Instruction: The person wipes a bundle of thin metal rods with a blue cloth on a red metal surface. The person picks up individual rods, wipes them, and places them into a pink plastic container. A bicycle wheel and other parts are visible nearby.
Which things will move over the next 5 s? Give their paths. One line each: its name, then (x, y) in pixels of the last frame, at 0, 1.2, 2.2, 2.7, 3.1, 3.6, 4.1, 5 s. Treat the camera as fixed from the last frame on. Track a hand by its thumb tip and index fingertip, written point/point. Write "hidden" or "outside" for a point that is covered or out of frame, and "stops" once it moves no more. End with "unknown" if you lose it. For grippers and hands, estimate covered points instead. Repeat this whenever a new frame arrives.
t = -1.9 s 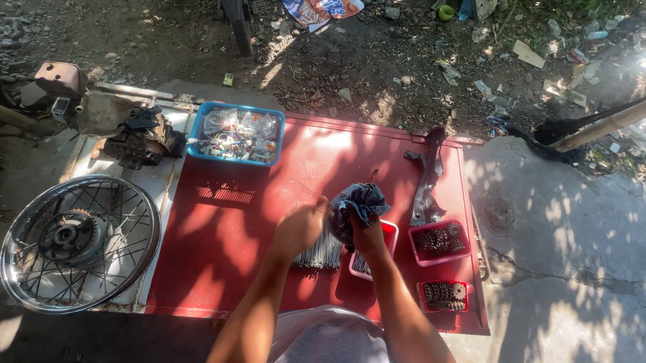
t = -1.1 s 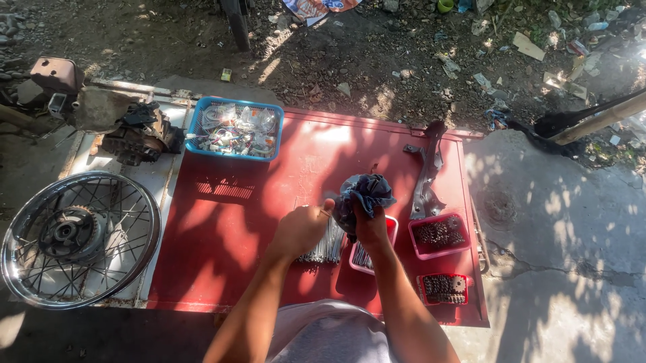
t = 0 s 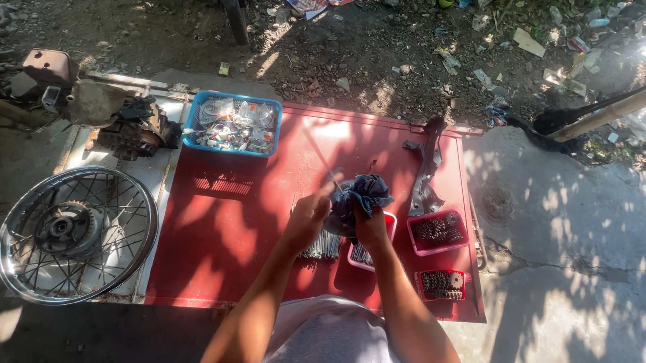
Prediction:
blue cloth: (358, 199) (358, 199) (358, 195) (358, 199) (336, 206) (345, 191) (375, 187) (409, 177)
thin metal spoke: (323, 163) (318, 194) (342, 263) (326, 209) (312, 162) (355, 176) (380, 185) (385, 202)
left hand: (324, 195)/(332, 198) (332, 208)/(330, 220) (299, 187)/(350, 209) (325, 205)/(336, 235) (324, 189)/(328, 203) (341, 206)/(338, 216) (340, 201)/(343, 215) (365, 211)/(363, 228)
right hand: (353, 199)/(351, 194) (352, 200)/(351, 195) (348, 200)/(345, 199) (352, 198)/(351, 194) (329, 215)/(327, 209) (340, 207)/(337, 202) (406, 189)/(381, 171) (430, 175)/(416, 161)

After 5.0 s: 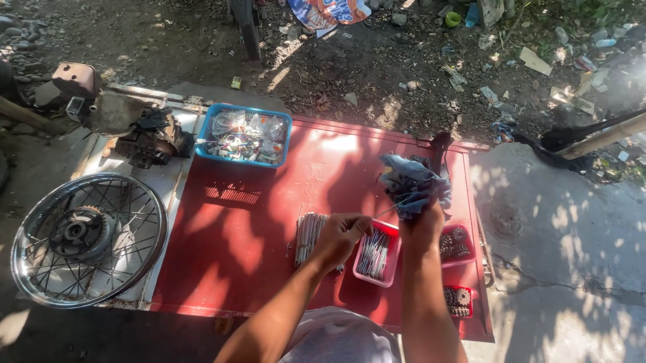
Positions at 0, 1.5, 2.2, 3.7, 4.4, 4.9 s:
blue cloth: (414, 186) (372, 198) (414, 187) (385, 201) (396, 194) (354, 213)
thin metal spoke: (390, 211) (393, 185) (383, 209) (399, 203) (392, 205) (383, 201)
left hand: (369, 219)/(367, 235) (360, 200)/(361, 219) (350, 213)/(345, 230) (356, 225)/(353, 230) (353, 221)/(352, 242) (347, 221)/(347, 240)
right hand: (434, 184)/(420, 170) (383, 204)/(379, 196) (434, 191)/(415, 176) (410, 194)/(403, 178) (411, 196)/(398, 184) (370, 218)/(361, 216)

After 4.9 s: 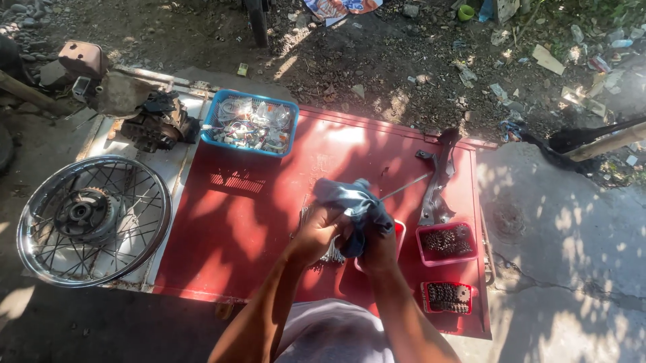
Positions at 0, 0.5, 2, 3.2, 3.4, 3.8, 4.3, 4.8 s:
blue cloth: (355, 208) (348, 204) (318, 233) (378, 269) (378, 275) (381, 270) (356, 259) (341, 271)
thin metal spoke: (386, 197) (367, 197) hidden hidden hidden hidden hidden hidden
left hand: (348, 215)/(347, 234) (333, 229)/(334, 232) (285, 220)/(298, 219) (375, 242)/(381, 243) (373, 251)/(377, 253) (370, 254)/(368, 256) (344, 263)/(348, 264) (322, 258)/(322, 252)
right hand: (371, 213)/(363, 211) (364, 211)/(358, 203) (319, 230)/(317, 225) (377, 250)/(375, 249) (376, 251)/(377, 256) (378, 255)/(383, 258) (356, 248)/(357, 250) (337, 260)/(343, 257)

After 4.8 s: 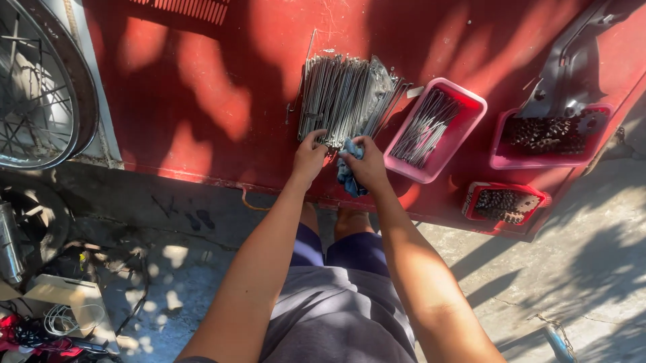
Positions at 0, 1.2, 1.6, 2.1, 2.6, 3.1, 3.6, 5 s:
blue cloth: (350, 168) (343, 221) (348, 239) (369, 255) (371, 292) (427, 316) (406, 258) (476, 293)
thin metal spoke: hidden hidden (267, 256) (272, 280) (245, 318) (317, 295) (390, 350) outside
left hand: (324, 148)/(325, 134) (313, 188)/(323, 165) (315, 243)/(317, 235) (332, 303)/(340, 292) (341, 360)/(334, 338) outside/(354, 349) outside outside
right hand: (346, 153)/(357, 144) (327, 190)/(332, 189) (360, 210)/(368, 191) (398, 262)/(396, 233) (385, 288)/(376, 263) (494, 317)/(456, 288) (441, 261)/(439, 228) (531, 299)/(495, 267)

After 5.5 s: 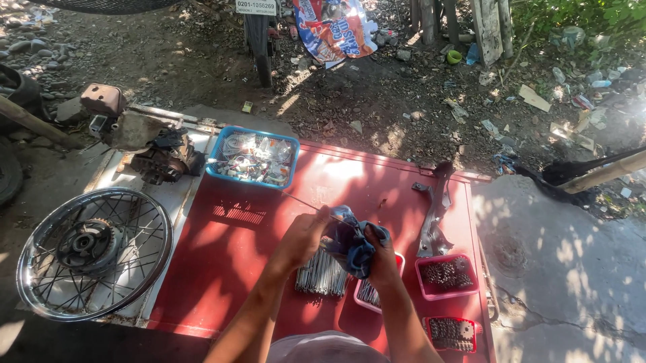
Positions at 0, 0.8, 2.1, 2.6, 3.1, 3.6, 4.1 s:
blue cloth: (354, 240) (339, 251) (348, 246) (360, 234) (351, 240) (351, 238) (372, 222)
thin metal spoke: (308, 206) (312, 195) (306, 189) (320, 194) (335, 198) (350, 203) hidden
left hand: (328, 210)/(342, 227) (326, 206)/(336, 222) (324, 205)/(335, 218) (335, 257)/(350, 254) (334, 229)/(357, 216) (335, 221)/(356, 204) (339, 231)/(339, 232)
right hand: (368, 228)/(360, 228) (343, 237)/(331, 241) (357, 231)/(349, 221) (370, 221)/(363, 217) (354, 225)/(347, 218) (351, 225)/(345, 219) (383, 210)/(378, 199)

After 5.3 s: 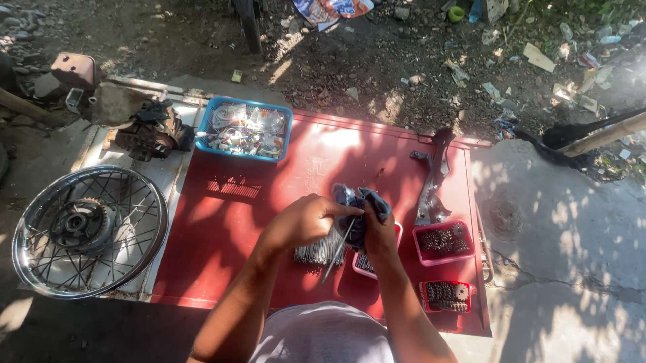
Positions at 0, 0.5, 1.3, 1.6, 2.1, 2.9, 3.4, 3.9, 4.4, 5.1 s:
blue cloth: (359, 212) (362, 217) (344, 222) (356, 218) (369, 212) (345, 230) (340, 216) (408, 197) (359, 211) (406, 201)
thin metal spoke: (338, 250) (354, 169) (319, 179) (323, 205) (318, 191) (363, 266) (346, 221) (330, 180) (375, 200) (373, 223)
left hand: (335, 224)/(361, 212) (331, 208)/(353, 170) (338, 189)/(345, 170) (337, 211)/(338, 202) (317, 192)/(325, 194) (332, 199)/(329, 209) (340, 220)/(335, 243) (315, 209)/(317, 227) (359, 237)/(351, 243) (341, 228)/(334, 241)
right hand: (367, 203)/(360, 198) (372, 207)/(366, 196) (347, 211)/(340, 199) (361, 204)/(355, 197) (390, 198)/(385, 190) (349, 223)/(344, 219) (348, 236)/(341, 224) (415, 209)/(404, 216) (379, 213)/(371, 204) (425, 202)/(411, 188)

